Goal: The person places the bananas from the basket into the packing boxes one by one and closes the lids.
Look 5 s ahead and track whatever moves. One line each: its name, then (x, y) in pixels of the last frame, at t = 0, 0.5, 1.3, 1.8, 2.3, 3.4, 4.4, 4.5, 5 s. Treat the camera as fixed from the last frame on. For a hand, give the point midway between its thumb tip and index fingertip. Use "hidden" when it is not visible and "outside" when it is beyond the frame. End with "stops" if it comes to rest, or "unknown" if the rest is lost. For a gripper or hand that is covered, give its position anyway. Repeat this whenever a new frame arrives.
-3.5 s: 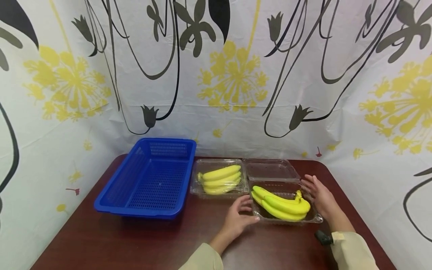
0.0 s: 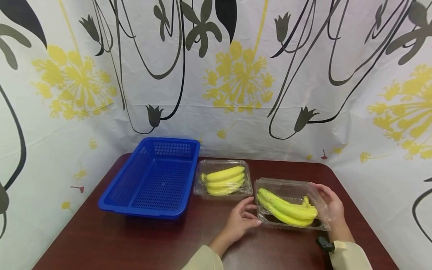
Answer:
clear plastic clamshell box with bananas: (291, 204) (288, 204) (287, 201) (287, 200) (287, 200) (285, 196) (285, 193) (284, 193) (281, 184)
left hand: (260, 209) (261, 202) (266, 205) (265, 203) (264, 203) (264, 202) (262, 196) stops
right hand: (324, 187) (317, 188) (316, 189) (316, 189) (317, 190) (324, 200) (323, 202) (322, 204) (319, 199)

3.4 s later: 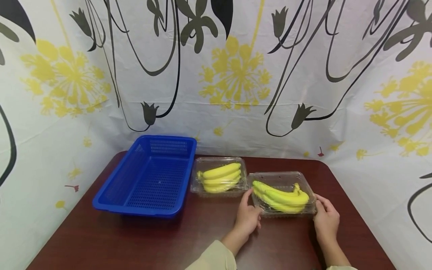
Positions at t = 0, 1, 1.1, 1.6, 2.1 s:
clear plastic clamshell box with bananas: (281, 194) (281, 191) (281, 190) (278, 182) (277, 182)
left hand: (261, 199) (258, 193) (259, 192) (260, 192) (255, 186)

